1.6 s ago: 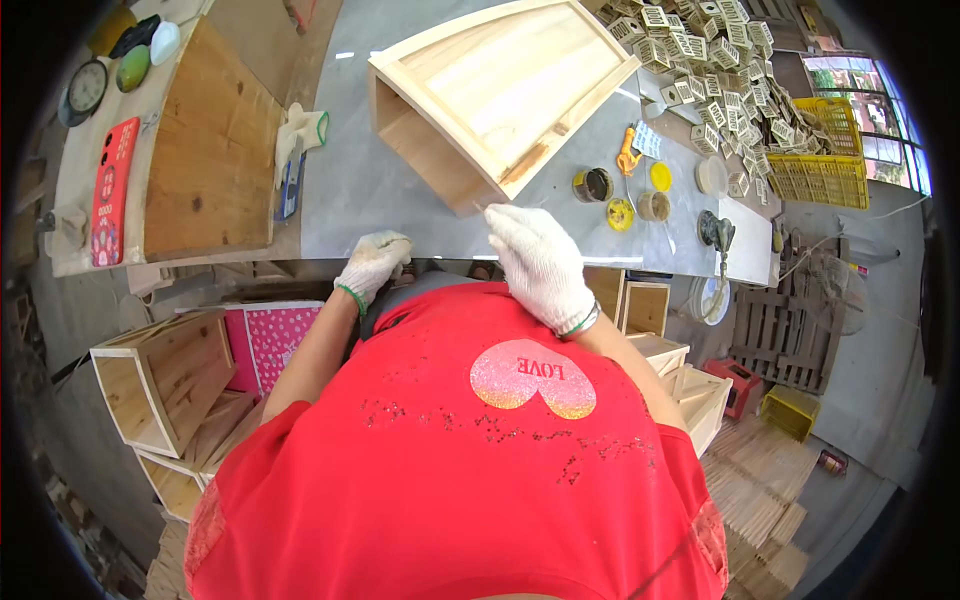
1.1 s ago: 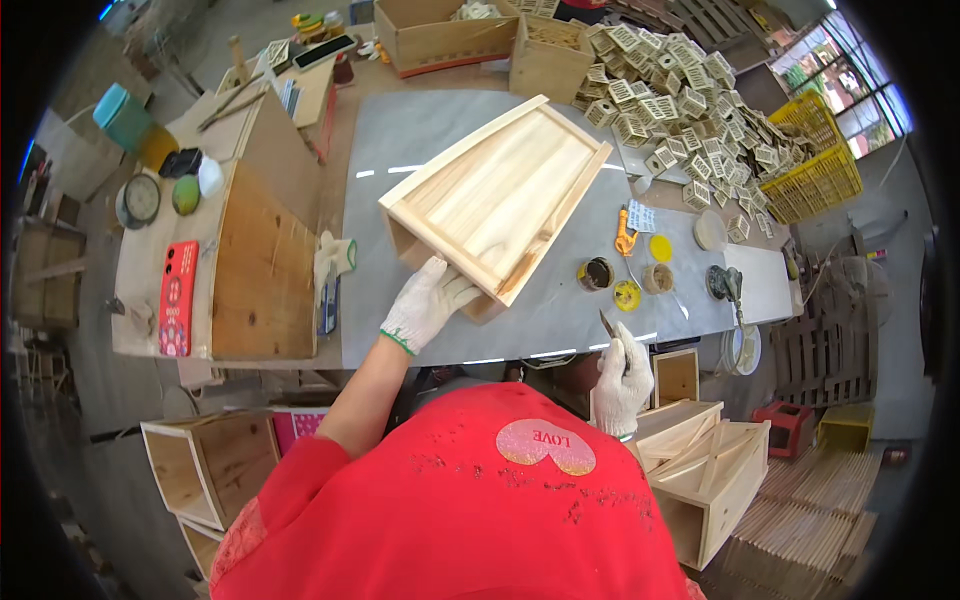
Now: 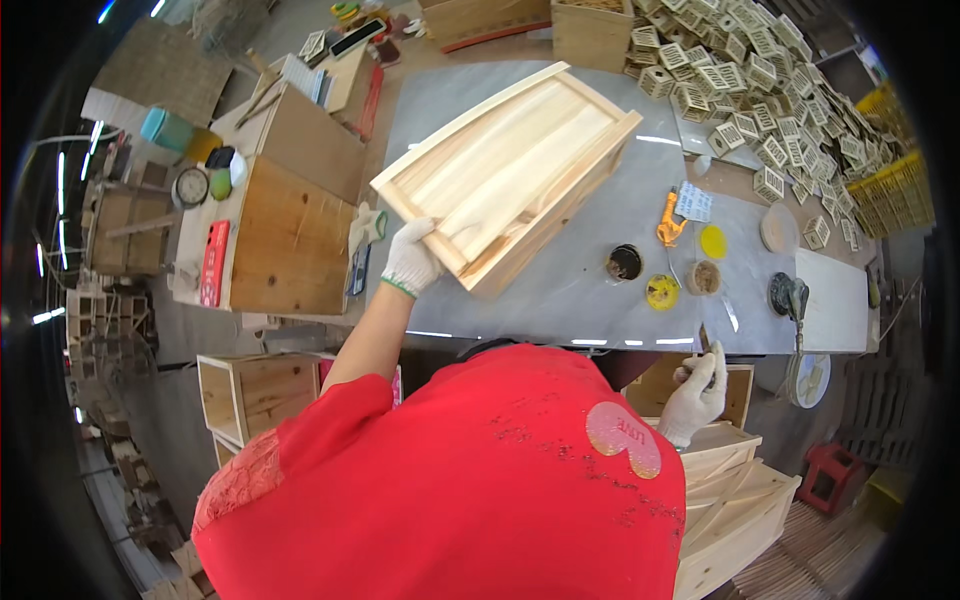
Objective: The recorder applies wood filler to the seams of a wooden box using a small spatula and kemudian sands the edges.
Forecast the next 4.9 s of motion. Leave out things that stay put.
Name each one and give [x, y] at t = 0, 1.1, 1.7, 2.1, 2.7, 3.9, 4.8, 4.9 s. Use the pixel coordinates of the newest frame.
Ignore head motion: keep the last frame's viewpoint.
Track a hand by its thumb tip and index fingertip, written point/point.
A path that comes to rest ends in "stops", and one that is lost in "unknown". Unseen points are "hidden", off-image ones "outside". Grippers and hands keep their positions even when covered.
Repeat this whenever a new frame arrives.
wooden box with cross braces: [502, 177] [497, 155] [650, 137] [760, 160] [873, 241] [843, 292] stops
small metal spatula: [703, 339] hidden hidden hidden hidden [752, 339] [719, 296] [718, 294]
left hand: [433, 225]/[448, 205] [420, 210]/[447, 191] [492, 108]/[509, 70] [645, 70]/[658, 60] [863, 192]/[864, 200] [775, 193]/[773, 199] [571, 286]/[558, 262] [585, 289]/[574, 251]
right hand: [708, 356]/[714, 341] [666, 397]/[680, 384] [720, 396]/[727, 383] [735, 409]/[739, 400] [716, 411]/[717, 403] [754, 357]/[754, 352] [719, 297]/[733, 296] [713, 300]/[727, 298]

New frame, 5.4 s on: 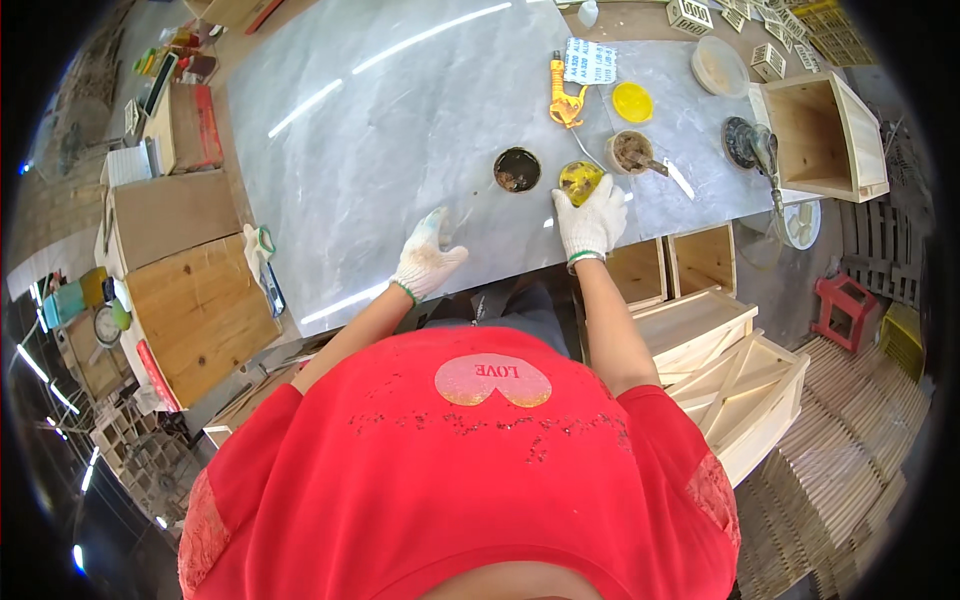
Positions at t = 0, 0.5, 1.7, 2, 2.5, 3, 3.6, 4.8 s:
stained yellow lid: [581, 183] [553, 180] [525, 189] [505, 164] [507, 161] [515, 166] [505, 165] [486, 164]
left hand: [463, 251]/[441, 208] [436, 266]/[422, 232] [513, 198]/[533, 193] [461, 233]/[484, 234] [419, 268]/[435, 266] [407, 264]/[421, 261] [405, 263]/[420, 260] [419, 252]/[433, 248]
right hand: [559, 198]/[609, 181] [552, 204]/[575, 163] [505, 215]/[531, 143] [511, 181]/[513, 120] [508, 181]/[513, 129] [513, 184]/[524, 132] [504, 182]/[511, 131] [480, 177]/[491, 146]

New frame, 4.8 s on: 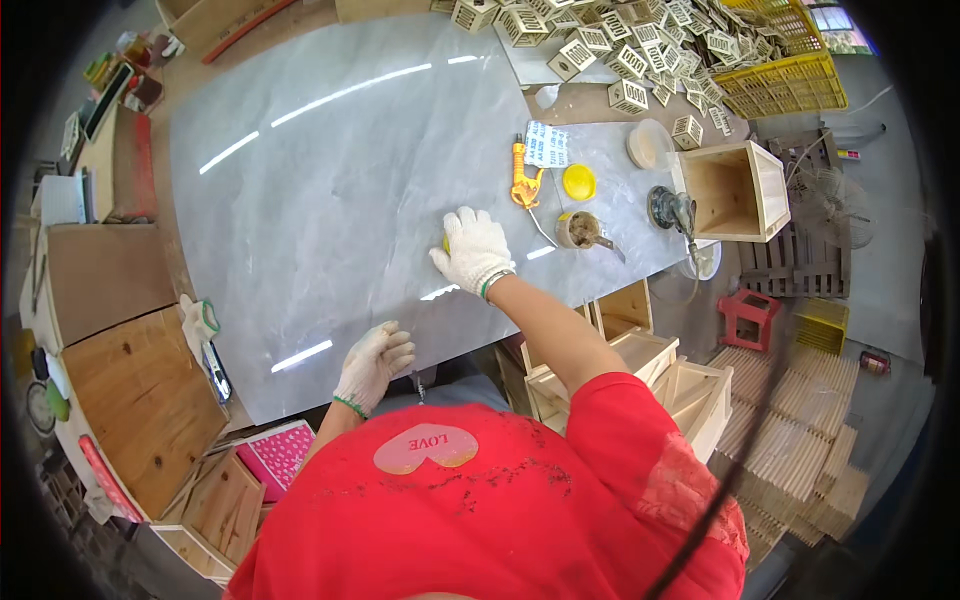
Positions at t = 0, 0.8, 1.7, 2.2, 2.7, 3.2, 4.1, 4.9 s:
wooden box with cross braces: [693, 405] [693, 405] [693, 405] [693, 405] [693, 405] [693, 405] [693, 405] [680, 450]
stained yellow lid: [449, 243] [586, 123] [605, 128] stops
left hand: [385, 333]/[395, 328] [435, 290]/[409, 258] [359, 309]/[395, 291] [285, 359]/[328, 332] [286, 366]/[355, 347] [226, 438]/[249, 414] [267, 378]/[267, 366] [432, 316]/[442, 310]
right hand: [440, 256]/[451, 225] [575, 137]/[589, 110] [478, 253]/[486, 218] [336, 323]/[338, 291] [329, 316]/[331, 282] [376, 301]/[399, 265] [356, 348]/[359, 334] [643, 487]/[669, 472]

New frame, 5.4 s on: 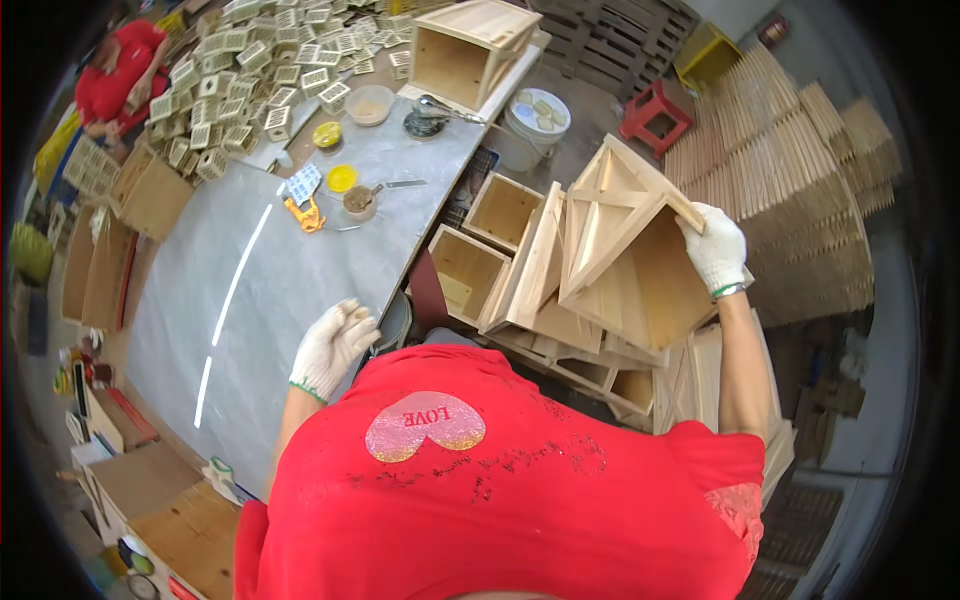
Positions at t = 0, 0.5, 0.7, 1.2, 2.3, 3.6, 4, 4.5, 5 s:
wooden box with cross braces: [638, 243] [451, 184] [319, 219] [229, 371] [237, 397] [222, 417] [239, 409] [244, 397] [223, 380]
left hand: [340, 309]/[353, 304] [336, 305]/[368, 292] [250, 365]/[264, 342] [229, 465]/[226, 450] [236, 478]/[238, 462] [304, 496]/[291, 486] [300, 452]/[274, 461] [312, 397]/[283, 403] [294, 387]/[272, 386]
right hand: [687, 226]/[692, 213] [544, 192]/[531, 161] [371, 235]/[347, 212] [279, 374]/[257, 361] [303, 451]/[265, 445] [310, 494]/[263, 479] [287, 352]/[269, 322] [308, 349]/[288, 328] [300, 346]/[278, 328]

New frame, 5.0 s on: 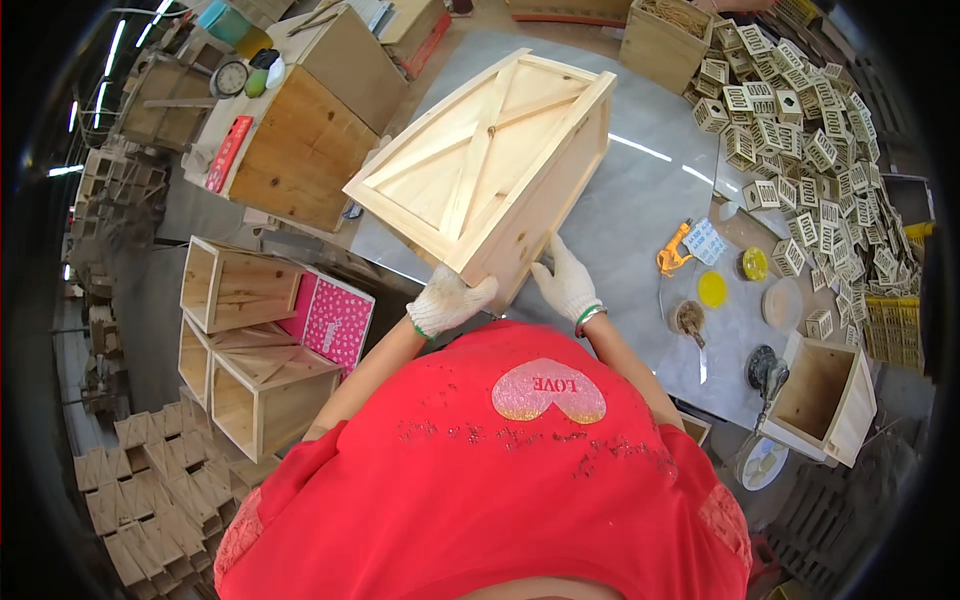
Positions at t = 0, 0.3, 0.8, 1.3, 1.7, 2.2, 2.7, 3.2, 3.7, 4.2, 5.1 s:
small metal spatula: [701, 346] [701, 346] [701, 346] [701, 346] [701, 346] [701, 346] [701, 346] [701, 346] [701, 346] [701, 346] [684, 322]
left hand: [492, 282]/[490, 248] [495, 290]/[497, 265] [457, 307]/[447, 297] [535, 210]/[525, 192] [534, 211]/[526, 196] [540, 206]/[532, 192] [543, 204]/[536, 195] [548, 202]/[543, 176] [583, 269]/[586, 295] [543, 261]/[544, 269] [496, 324]/[498, 318]
right hand: [537, 264]/[553, 233] [546, 244]/[551, 234] [538, 195]/[539, 215] [546, 172]/[544, 197] [545, 176]/[539, 199] [549, 171]/[543, 196] [556, 175]/[545, 194] [587, 251]/[613, 245] [574, 283]/[601, 259] [562, 335]/[556, 313] [680, 327]/[683, 326]

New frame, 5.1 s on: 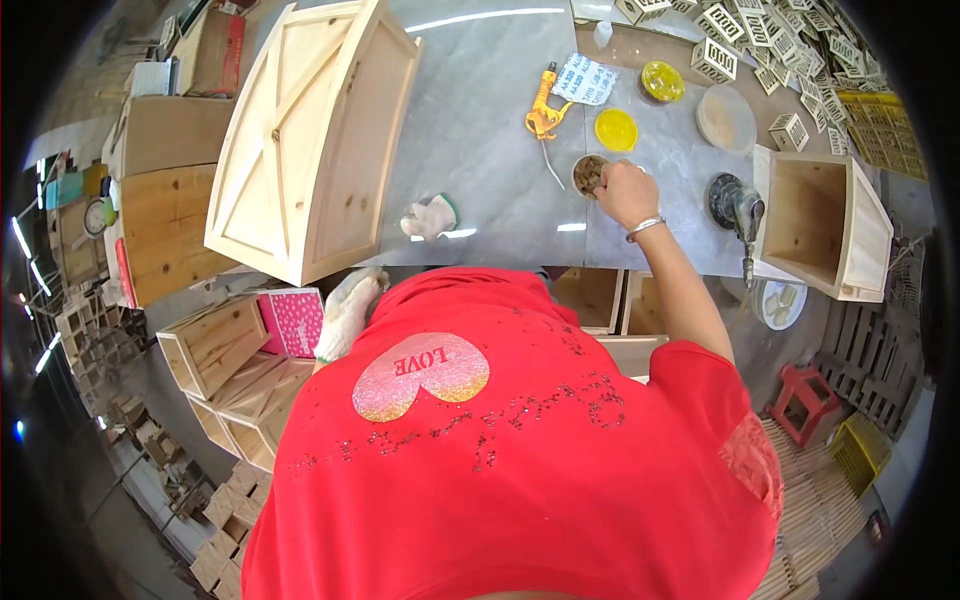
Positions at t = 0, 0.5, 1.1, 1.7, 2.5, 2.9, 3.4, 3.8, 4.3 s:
wooden box with cross braces: [312, 138] [311, 140] [310, 138] [314, 139] [305, 136] [276, 155] [268, 154] stops
small metal spatula: [603, 180] [601, 180] [608, 177] [607, 177] [555, 139] [302, 59] [320, 34] stops
left hand: [372, 283]/[380, 272] [349, 288]/[337, 271] [344, 266]/[331, 248] [338, 261]/[325, 250] [341, 251]/[330, 233] [266, 250]/[252, 221] [272, 246]/[274, 227] [275, 241]/[279, 224] [284, 241]/[284, 216]
right hand: [602, 187]/[606, 184] [612, 182]/[612, 181] [618, 178]/[617, 180] [618, 182]/[617, 182] [570, 147]/[559, 144] [355, 75]/[335, 53] [368, 53]/[352, 31] [375, 46]/[355, 29] [382, 31]/[364, 21]

